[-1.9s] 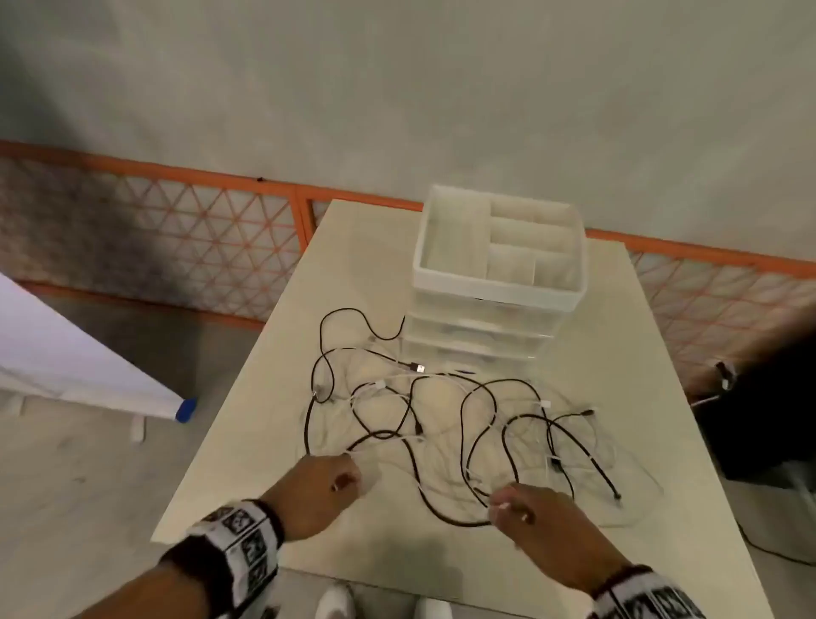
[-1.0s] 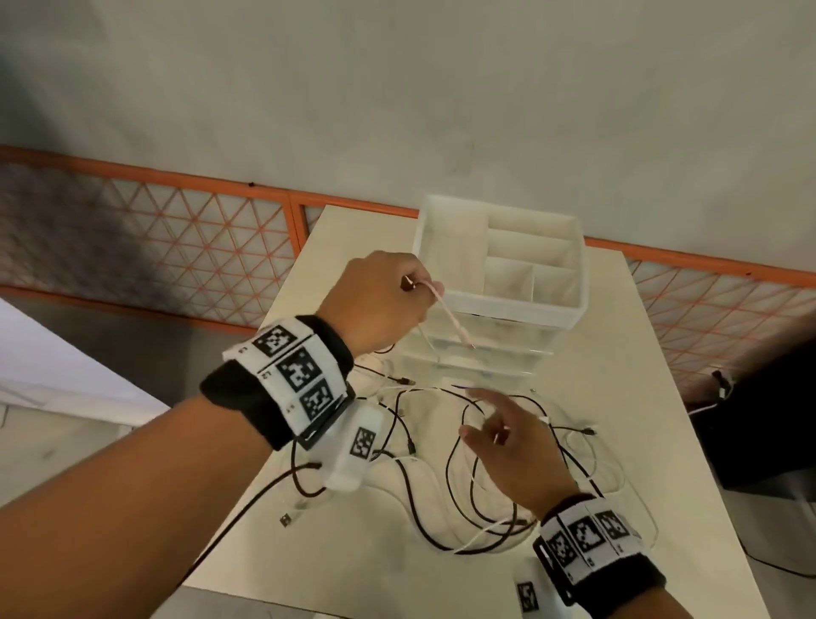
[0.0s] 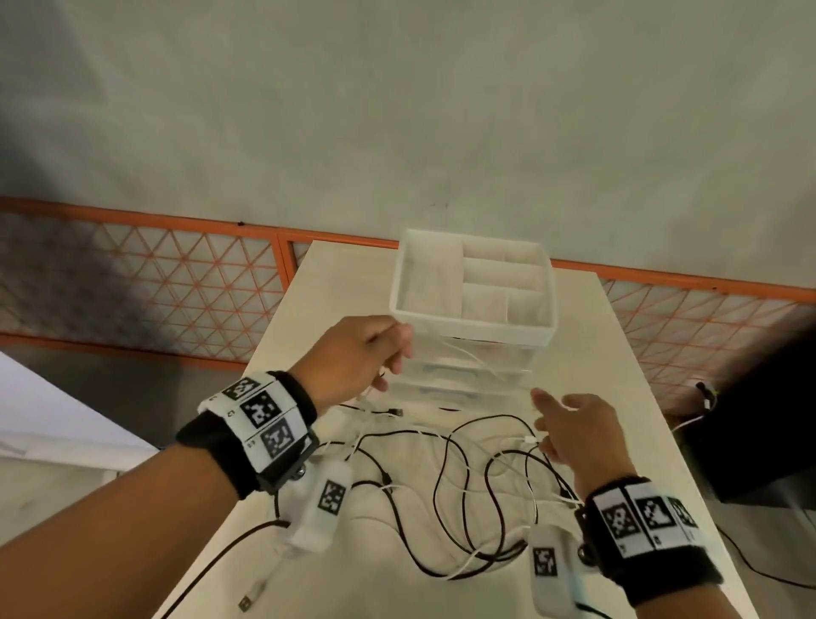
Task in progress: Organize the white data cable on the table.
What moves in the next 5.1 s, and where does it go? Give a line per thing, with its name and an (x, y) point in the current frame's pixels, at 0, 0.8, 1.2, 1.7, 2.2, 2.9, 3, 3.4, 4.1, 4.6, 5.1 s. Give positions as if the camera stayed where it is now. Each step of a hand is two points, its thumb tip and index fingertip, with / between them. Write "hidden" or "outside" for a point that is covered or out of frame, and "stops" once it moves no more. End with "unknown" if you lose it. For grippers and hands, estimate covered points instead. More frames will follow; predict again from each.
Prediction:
white data cable: (459, 354) (510, 348) (430, 412) (360, 400) (426, 328) (466, 326) (461, 335) (496, 335) (448, 355) (486, 345) (464, 414)
left hand: (406, 326)/(409, 359) (374, 383)/(374, 425) (369, 406)/(384, 420) (321, 371)/(334, 384) (350, 397)/(349, 425) (355, 322)/(382, 367) (355, 328)/(379, 372) (370, 358)/(380, 403) (400, 340)/(411, 371) (376, 340)/(390, 352) (421, 401)/(422, 426)
right hand: (532, 389)/(554, 395) (591, 306)/(579, 288) (474, 438)/(459, 410) (384, 453)/(394, 405) (477, 294)/(481, 277) (580, 312)/(580, 339) (569, 340)/(558, 361) (631, 254)/(632, 271) (522, 393)/(521, 346) (590, 343)/(575, 337) (494, 425)/(485, 375)

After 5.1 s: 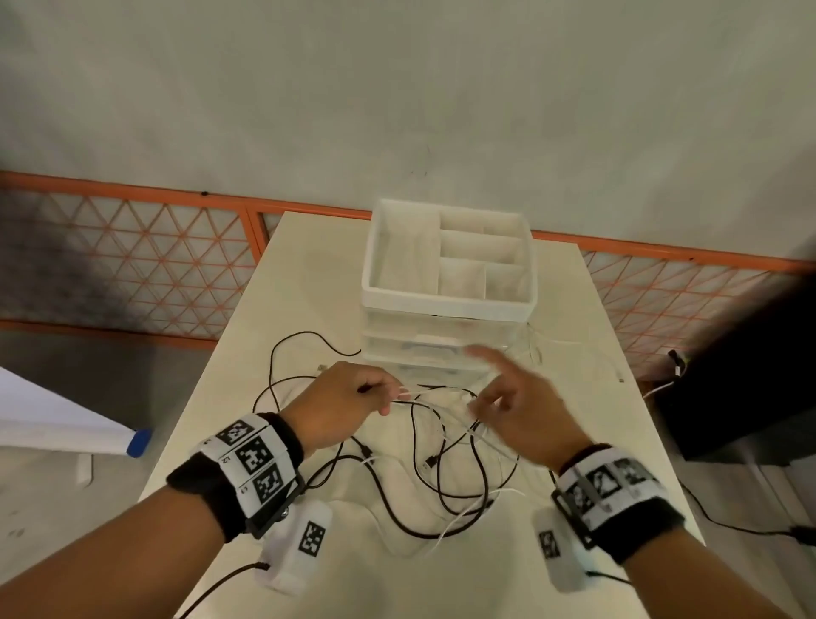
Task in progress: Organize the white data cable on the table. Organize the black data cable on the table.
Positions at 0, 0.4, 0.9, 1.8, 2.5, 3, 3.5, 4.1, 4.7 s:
white data cable: (440, 396) (410, 443) (419, 406) (407, 360) (433, 340) (437, 356) (447, 326) (448, 360) (460, 321)
thin black data cable: (446, 447) (446, 447) (448, 437) (419, 380) (433, 329) (471, 315) (438, 200) (494, 304) (473, 334)
left hand: (395, 383)/(396, 409) (342, 432)/(355, 452) (349, 406)/(363, 416) (401, 358)/(405, 376) (341, 283)/(306, 321) (336, 342)/(342, 367) (437, 300)/(438, 326) (369, 348)/(369, 357) (431, 306)/(421, 343)
right hand: (471, 404)/(462, 354) (471, 408)/(466, 365) (462, 458)/(451, 449) (419, 382)/(418, 384) (534, 368)/(543, 397) (603, 259)/(598, 263) (506, 242)/(475, 272) (628, 247)/(617, 228) (456, 374)/(469, 391)

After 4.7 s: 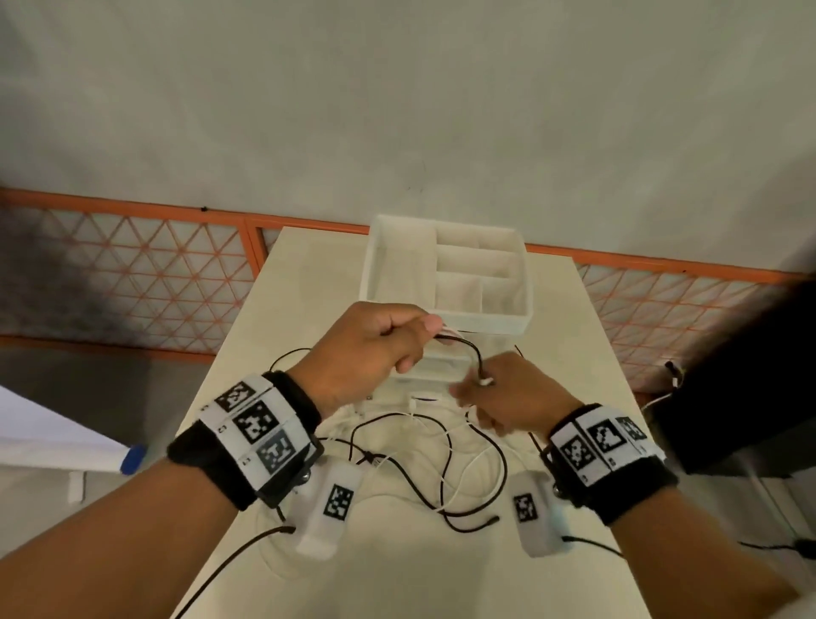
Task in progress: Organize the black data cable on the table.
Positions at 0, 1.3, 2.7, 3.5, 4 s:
white data cable: (456, 334) (421, 409) (433, 341) (412, 355) (413, 350)
thin black data cable: (469, 347) (420, 390) hidden (457, 413) (430, 326)
left hand: (428, 320)/(419, 357) (347, 357)/(353, 368) (432, 330)/(442, 341) (350, 347)/(363, 367) (412, 333)/(426, 347)
right hand: (453, 387)/(466, 404) (439, 437)/(430, 436) (451, 331)/(432, 329) (566, 343)/(566, 294) (439, 340)/(422, 333)

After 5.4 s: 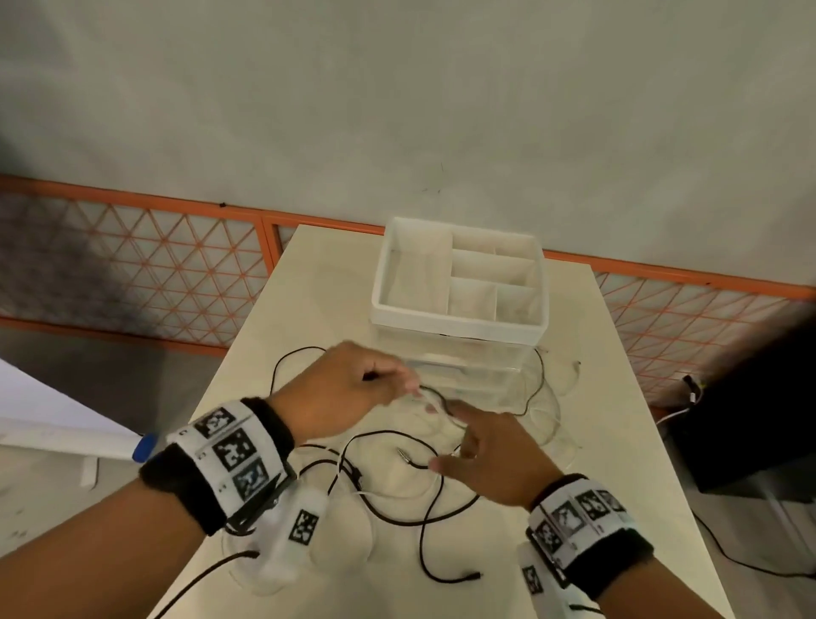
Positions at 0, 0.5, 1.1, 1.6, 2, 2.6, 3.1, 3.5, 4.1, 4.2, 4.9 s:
white data cable: (431, 402) (480, 334) (492, 344) (419, 411) (426, 426) (466, 428) (476, 426) (464, 430) (475, 432) (477, 430) (486, 432)
thin black data cable: (437, 396) (481, 309) (486, 347) (424, 411) (439, 431) (466, 429) (477, 393) (452, 406) (469, 402) (471, 402) (467, 429)
thick black data cable: (414, 522) (414, 522) (414, 522) (414, 522) (416, 527) (473, 348) (449, 372) (469, 331) (481, 354) (490, 362) (492, 340)
left hand: (412, 378)/(425, 388) (329, 323)/(338, 345) (347, 347)/(356, 373) (409, 406)/(414, 417) (347, 406)/(342, 424) (368, 394)/(366, 411) (423, 352)/(426, 367) (371, 363)/(377, 380) (377, 336)/(390, 355) (370, 325)/(382, 346) (361, 359)/(364, 386)
right hand: (431, 455)/(431, 417) (614, 282)/(616, 302) (604, 278)/(611, 262) (431, 460)/(421, 402) (476, 527)/(451, 501) (601, 277)/(597, 284) (462, 347)/(460, 347) (566, 265)/(567, 306) (546, 349)/(551, 361) (555, 366)/(558, 385) (561, 336)/(553, 334)

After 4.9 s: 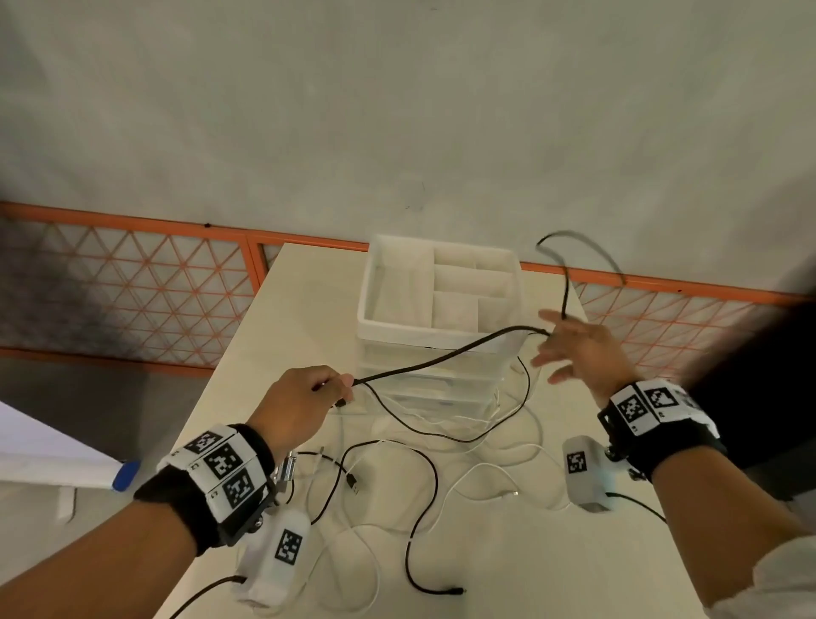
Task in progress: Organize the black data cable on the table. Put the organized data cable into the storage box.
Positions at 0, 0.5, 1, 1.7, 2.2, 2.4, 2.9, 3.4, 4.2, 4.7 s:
white data cable: (472, 440) (475, 449) (422, 434) (387, 430) (403, 430) (409, 429) (447, 431) (440, 425) (468, 416) (457, 410)
thin black data cable: (453, 438) (437, 437) (425, 428) (407, 438) (409, 431) (409, 428) (412, 444) (405, 437) (456, 390) (438, 410)
thick black data cable: (465, 348) (449, 456) (426, 430) (415, 430) (407, 430) (404, 430) (418, 420) (412, 420) (441, 369) (416, 385)
thin black data cable: (435, 475) (435, 475) (435, 475) (435, 475) (435, 475) (435, 475) (435, 475) (335, 495) (458, 307) (492, 373)
left hand: (348, 374)/(352, 399) (376, 374)/(386, 397) (347, 444)/(360, 476) (370, 371)/(390, 422) (419, 378)/(420, 421) (378, 398)/(370, 447) (320, 402)/(319, 426) (317, 407)/(315, 420) (384, 358)/(382, 379) (357, 339)/(347, 353)
right hand: (540, 345)/(533, 343) (487, 406)/(484, 384) (451, 451)/(454, 426) (387, 434)/(377, 443) (382, 436)/(365, 432) (438, 465)/(457, 469) (411, 491)/(400, 479) (361, 482)/(362, 473) (467, 291)/(483, 328) (528, 390)/(528, 409)

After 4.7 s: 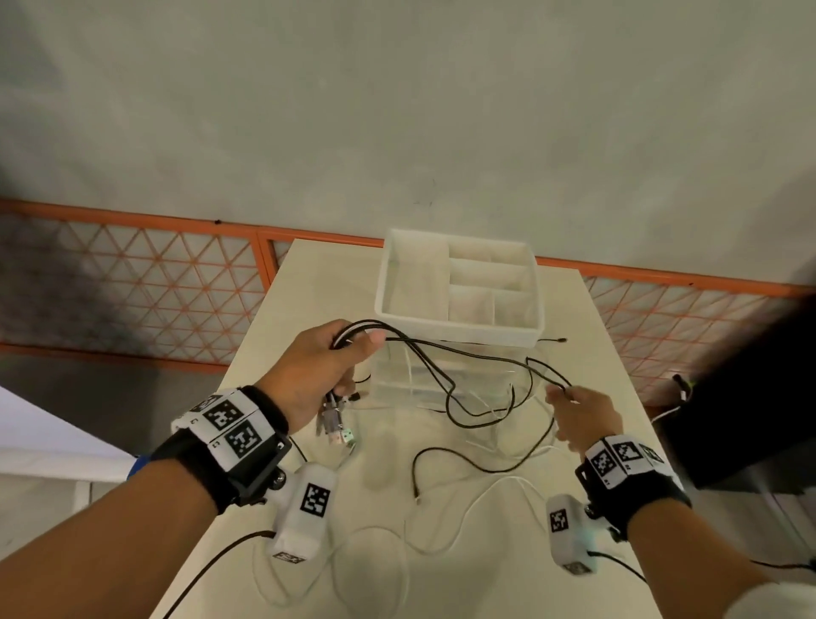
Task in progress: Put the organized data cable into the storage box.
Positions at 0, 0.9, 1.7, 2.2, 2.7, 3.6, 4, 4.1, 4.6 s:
white data cable: (478, 402) (483, 418) (451, 433) (493, 425) (412, 422) (461, 346) (455, 365) (448, 367) (415, 403)
thin black data cable: (459, 402) (451, 411) (457, 430) (451, 432) (419, 427) (459, 409) (460, 409) (461, 409) (427, 372)
thick black data cable: (440, 376) (445, 399) (457, 430) (451, 432) (419, 427) (459, 409) (460, 409) (461, 409) (427, 372)
thin black data cable: (516, 364) (503, 330) (457, 434) (444, 436) (416, 431) (467, 409) (468, 406) (469, 405) (435, 370)
left hand: (378, 332)/(367, 346) (357, 356)/(356, 378) (386, 424)/(365, 459) (361, 437)/(362, 458) (380, 430)/(371, 455) (375, 368)/(373, 395) (375, 383)/(375, 396) (374, 375)/(372, 393) (411, 379)/(414, 395)
right hand: (543, 383)/(544, 402) (587, 295)/(584, 290) (515, 433)/(515, 433) (430, 560)/(387, 547) (447, 412)/(442, 414) (589, 291)/(575, 297) (574, 310)/(576, 293) (559, 366)/(556, 336) (414, 412)/(405, 415)

